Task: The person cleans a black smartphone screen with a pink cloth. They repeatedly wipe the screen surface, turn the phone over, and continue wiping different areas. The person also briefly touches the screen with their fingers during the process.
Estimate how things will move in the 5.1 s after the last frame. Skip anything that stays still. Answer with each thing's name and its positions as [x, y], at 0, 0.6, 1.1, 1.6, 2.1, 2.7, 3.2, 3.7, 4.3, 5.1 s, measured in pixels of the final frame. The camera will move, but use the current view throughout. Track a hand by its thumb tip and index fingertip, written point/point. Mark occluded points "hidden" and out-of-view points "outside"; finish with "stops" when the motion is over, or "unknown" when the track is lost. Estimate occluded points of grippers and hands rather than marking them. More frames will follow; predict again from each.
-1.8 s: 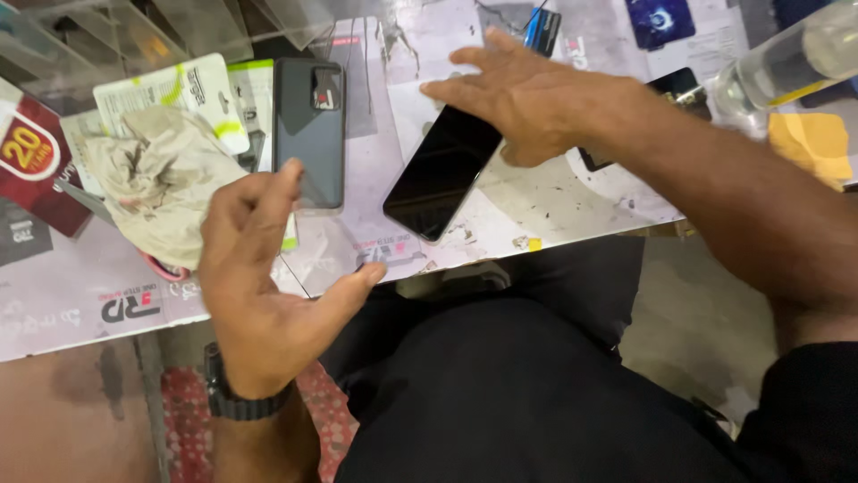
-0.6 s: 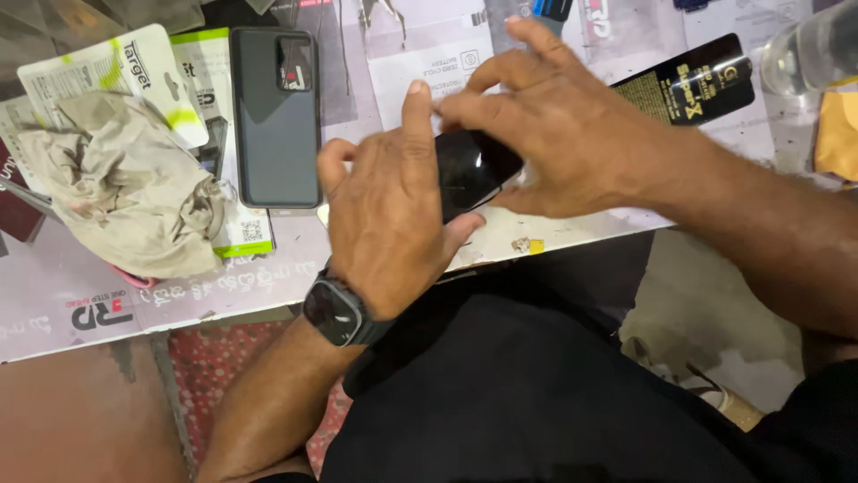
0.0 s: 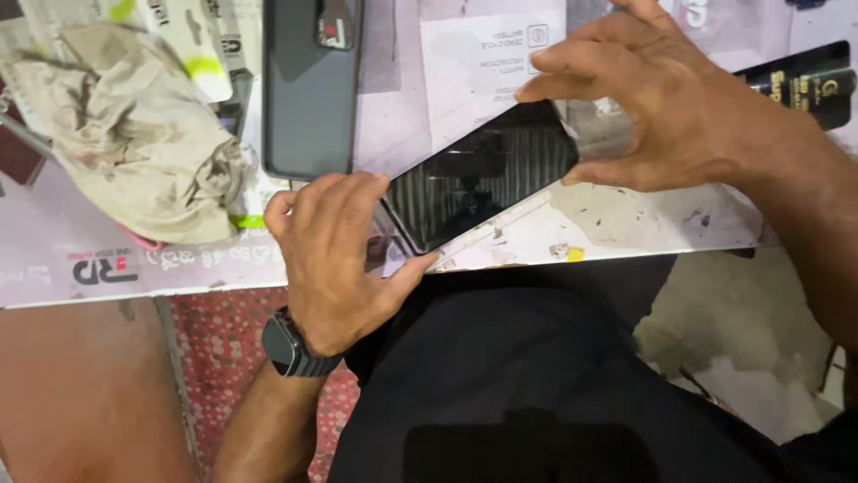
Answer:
black-edged glass screen protector: [479, 174] [491, 171] [490, 171] [490, 171] [495, 169] [495, 169] [497, 169] [482, 185] [489, 174] [495, 169]
left hand: [430, 259]/[380, 178] [440, 251]/[391, 194] [438, 248]/[393, 192] [442, 247]/[401, 190] [442, 250]/[407, 188] [440, 250]/[411, 186] [441, 252]/[411, 191] stops
right hand: [579, 170]/[542, 59] [575, 190]/[540, 74] [570, 199]/[547, 79] [565, 195]/[547, 73] [564, 197]/[557, 74] [568, 192]/[557, 75] [579, 184]/[568, 109] [580, 194]/[591, 168] [577, 199]/[585, 178] [564, 191]/[566, 107]

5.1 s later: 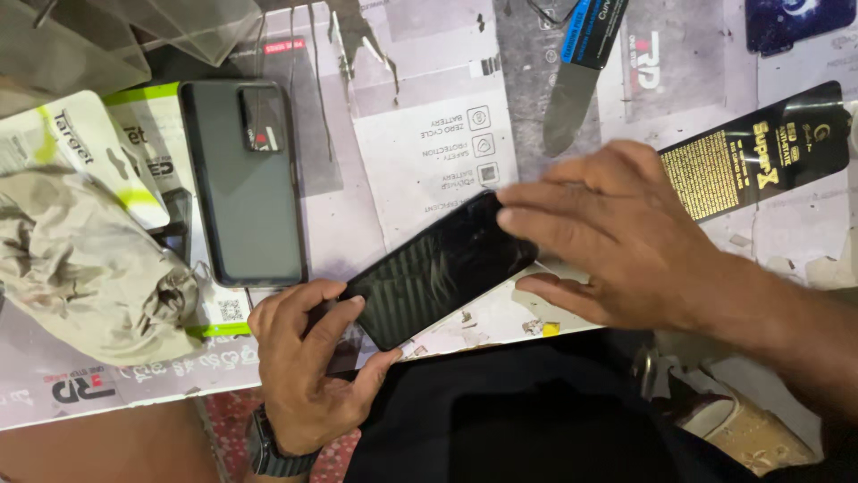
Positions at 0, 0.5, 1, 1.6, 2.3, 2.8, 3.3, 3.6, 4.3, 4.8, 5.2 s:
black-edged glass screen protector: [440, 270] [417, 288] [412, 293] [409, 295] [437, 276] [446, 274] stops
left hand: [396, 353]/[355, 303] [389, 354]/[329, 298] [390, 356]/[328, 296] [387, 361]/[320, 298] [393, 350]/[335, 291] [393, 350]/[343, 293] [396, 349]/[341, 293] [397, 349]/[343, 295] [398, 350]/[345, 296] [397, 355]/[352, 305] [398, 354]/[356, 308]
right hand: [518, 286]/[505, 213] [472, 323]/[398, 257] [454, 330]/[386, 262] [455, 330]/[382, 258] [538, 298]/[537, 224] [532, 292]/[536, 224] [528, 285]/[528, 215] stops

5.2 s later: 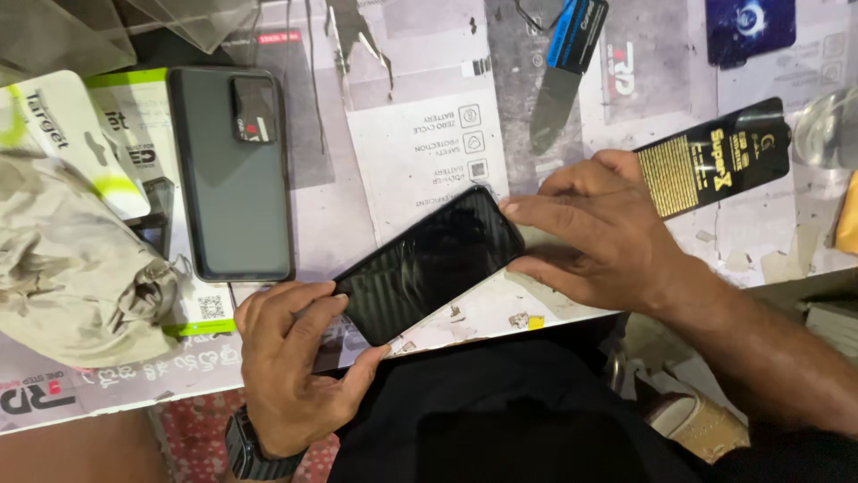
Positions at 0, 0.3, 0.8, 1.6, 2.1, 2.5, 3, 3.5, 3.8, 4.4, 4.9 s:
black-edged glass screen protector: [428, 266] [429, 265] [428, 264] [425, 262] [426, 258] [427, 258] [423, 259] [438, 247] [425, 264] [418, 262] [424, 254]
left hand: [381, 347]/[339, 301] [381, 347]/[338, 300] [382, 347]/[340, 303] [380, 344]/[340, 302] [385, 346]/[338, 301] [389, 346]/[341, 305] [387, 345]/[340, 303] [391, 333]/[351, 294] [384, 342]/[342, 299] [377, 343]/[321, 287] [381, 339]/[339, 295]
right hand: [509, 273]/[505, 203] [510, 273]/[506, 204] [508, 274]/[505, 203] [512, 273]/[525, 233] [508, 256]/[522, 233] [512, 259]/[521, 239] [512, 260]/[521, 243] [528, 285]/[517, 249] [477, 295]/[453, 231] [498, 283]/[478, 200] [504, 276]/[500, 201]

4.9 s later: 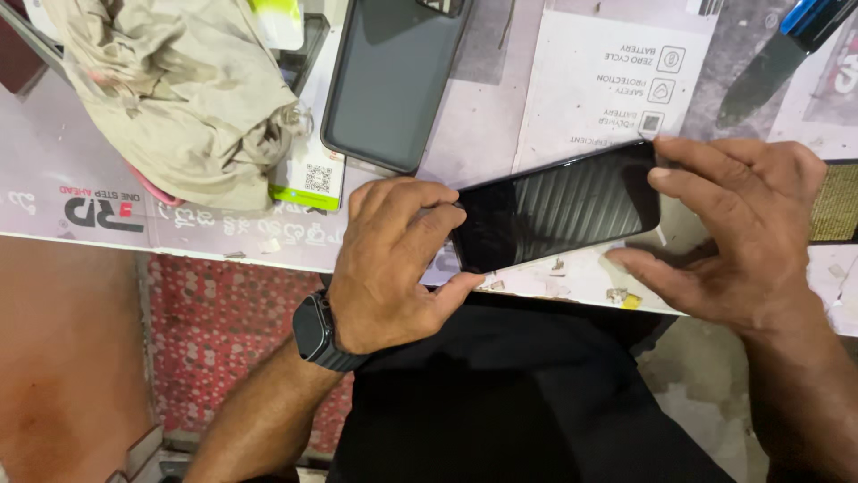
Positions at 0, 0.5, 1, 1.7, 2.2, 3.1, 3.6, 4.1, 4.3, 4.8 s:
black-edged glass screen protector: [555, 207] [557, 210] [566, 204] [565, 205] [559, 204] [568, 202] [551, 205] [550, 201] [561, 202] [572, 197]
left hand: [473, 280]/[459, 217] [481, 279]/[468, 216] [489, 276]/[468, 213] [485, 278]/[471, 217] [484, 278]/[469, 215] [487, 277]/[473, 219] [488, 269]/[475, 198] stops
right hand: [614, 257]/[661, 177] [627, 248]/[666, 210] [639, 240]/[676, 212] [639, 240]/[674, 209] [631, 239]/[665, 208] [636, 246]/[663, 200] [557, 264]/[543, 176] [554, 259]/[535, 192] [580, 265]/[571, 206] [640, 261]/[682, 198]

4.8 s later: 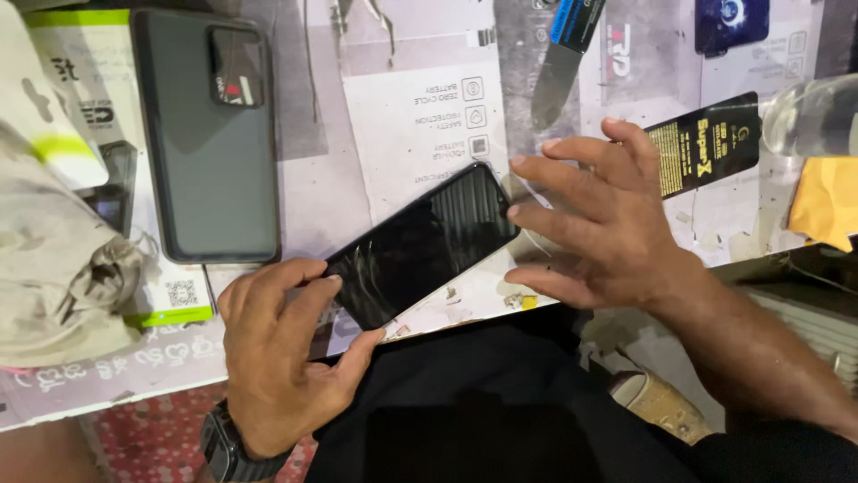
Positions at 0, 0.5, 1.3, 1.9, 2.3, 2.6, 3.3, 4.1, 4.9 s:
left hand: [373, 335]/[334, 285] [375, 335]/[336, 284] [372, 345]/[330, 295] [369, 346]/[329, 296] [372, 345]/[330, 295] [375, 346]/[331, 293] [374, 345]/[330, 292] [332, 350]/[263, 312] [218, 405]/[197, 346]
right hand: [505, 281]/[515, 217] [494, 286]/[499, 222] [492, 290]/[495, 226] [424, 356]/[401, 284] [407, 371]/[377, 302] [407, 373]/[375, 301] [405, 376]/[370, 303] [586, 323]/[619, 215] [682, 285]/[662, 168]

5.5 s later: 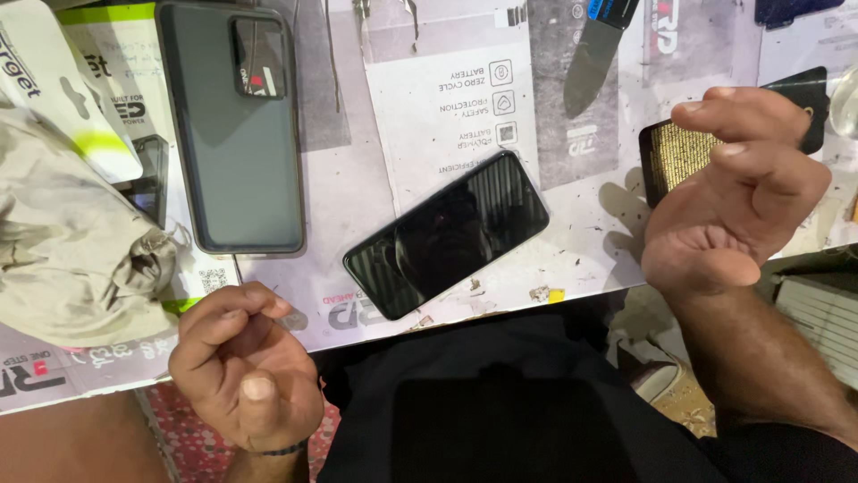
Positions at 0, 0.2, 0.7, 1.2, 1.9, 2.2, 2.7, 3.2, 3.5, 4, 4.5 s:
left hand: [253, 376]/[230, 318] [256, 376]/[232, 317] [268, 378]/[241, 320] [272, 378]/[247, 317] [404, 331]/[326, 280] [377, 327]/[315, 285] [368, 323]/[316, 285] [372, 328]/[308, 291] [363, 335]/[291, 300] [344, 354]/[260, 310] [365, 336]/[298, 287]

